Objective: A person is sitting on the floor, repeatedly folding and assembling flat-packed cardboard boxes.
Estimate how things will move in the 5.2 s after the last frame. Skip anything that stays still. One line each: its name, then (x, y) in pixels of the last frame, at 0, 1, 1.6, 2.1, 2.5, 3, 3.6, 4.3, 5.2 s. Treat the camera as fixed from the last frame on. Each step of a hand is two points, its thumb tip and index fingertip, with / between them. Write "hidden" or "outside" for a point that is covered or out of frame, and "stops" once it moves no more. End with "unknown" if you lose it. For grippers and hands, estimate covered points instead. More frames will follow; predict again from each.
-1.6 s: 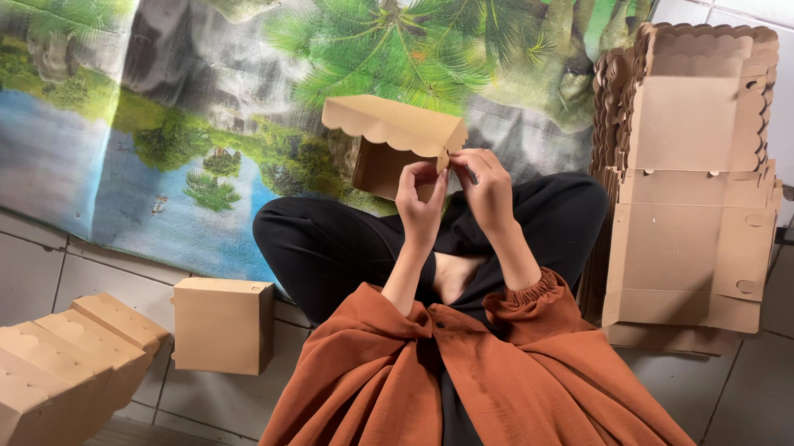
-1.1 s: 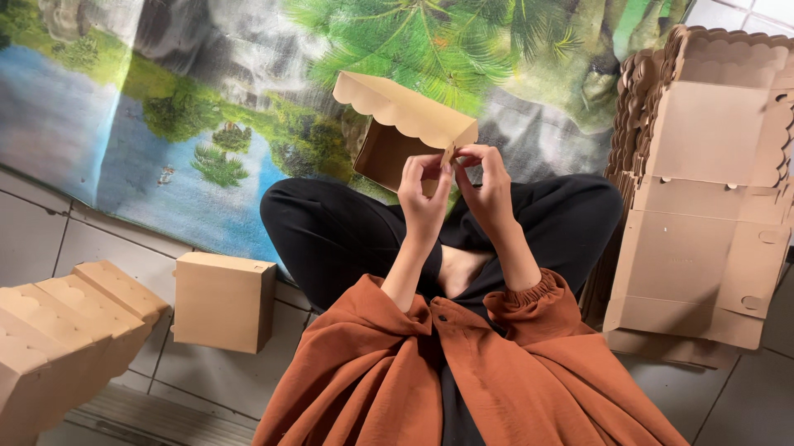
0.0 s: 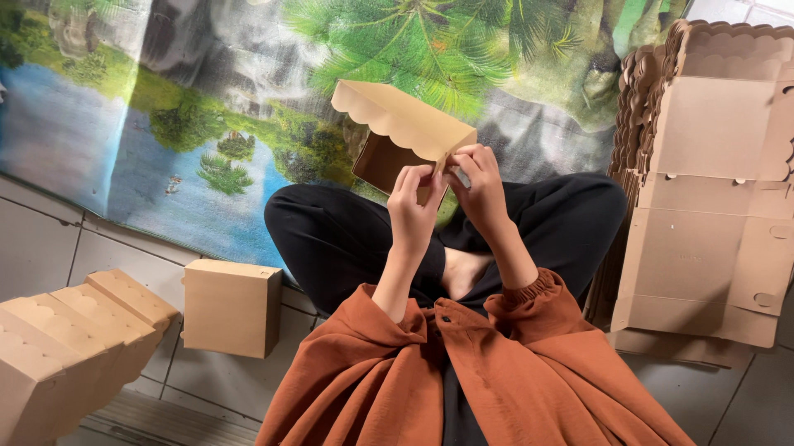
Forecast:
left hand: (438, 172)/(434, 173) (437, 166)/(431, 171) (446, 168)/(442, 173) (449, 169)/(445, 173) (451, 166)/(450, 170) (448, 172)/(451, 166) (449, 163)/(445, 168) (450, 177)/(451, 181) (433, 189)/(431, 186)
right hand: (446, 167)/(450, 164) (457, 157)/(461, 153) (462, 154)/(466, 151) (460, 159)/(463, 155) (460, 164)/(463, 161) (459, 174)/(459, 157) (458, 190)/(456, 165) (464, 184)/(473, 160) (442, 188)/(451, 161)

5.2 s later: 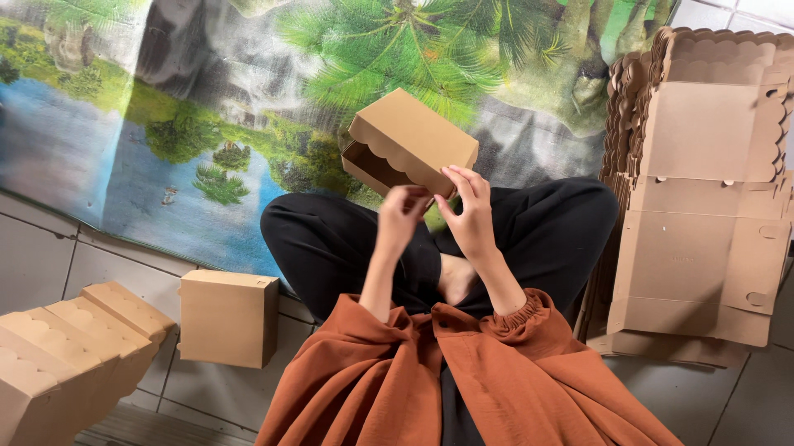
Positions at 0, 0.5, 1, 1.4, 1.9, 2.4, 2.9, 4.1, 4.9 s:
brown cardboard box with scalloped lid: (409, 146) (421, 138) (430, 135) (434, 135) (437, 135) (429, 135) stops
left hand: (428, 197)/(425, 194) (350, 153)/(367, 161) (379, 159)/(379, 165) (381, 161)/(379, 165) (385, 164)/(379, 166) (393, 166)/(382, 158) (390, 165)/(383, 171) (394, 165)/(384, 180) (382, 180)/(378, 150)
right hand: (436, 196)/(444, 169) (450, 197)/(446, 176) (457, 187)/(467, 167) (461, 189)/(468, 171) (466, 190)/(468, 177) (464, 185)/(477, 150) (463, 186)/(476, 151) (462, 187)/(474, 149) (478, 184)/(469, 152)

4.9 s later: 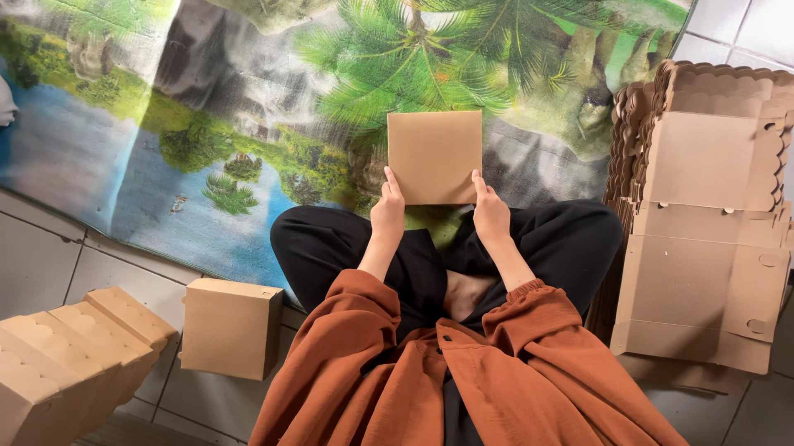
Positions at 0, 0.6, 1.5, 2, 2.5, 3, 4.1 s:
brown cardboard box with scalloped lid: (434, 157) (433, 160) (435, 150) (442, 153) (357, 128) (161, 308) (198, 356)
left hand: (390, 197)/(387, 169) (385, 211)/(371, 176) (408, 202)/(393, 175) (401, 177)/(390, 180) (335, 187)/(326, 177) (180, 371)/(185, 364) (217, 405)/(217, 410)
right hand: (484, 204)/(476, 173) (466, 214)/(487, 170) (465, 191)/(480, 168) (483, 181)/(490, 175) (506, 174)/(495, 173) (493, 179)/(486, 179) (493, 188)/(485, 188)

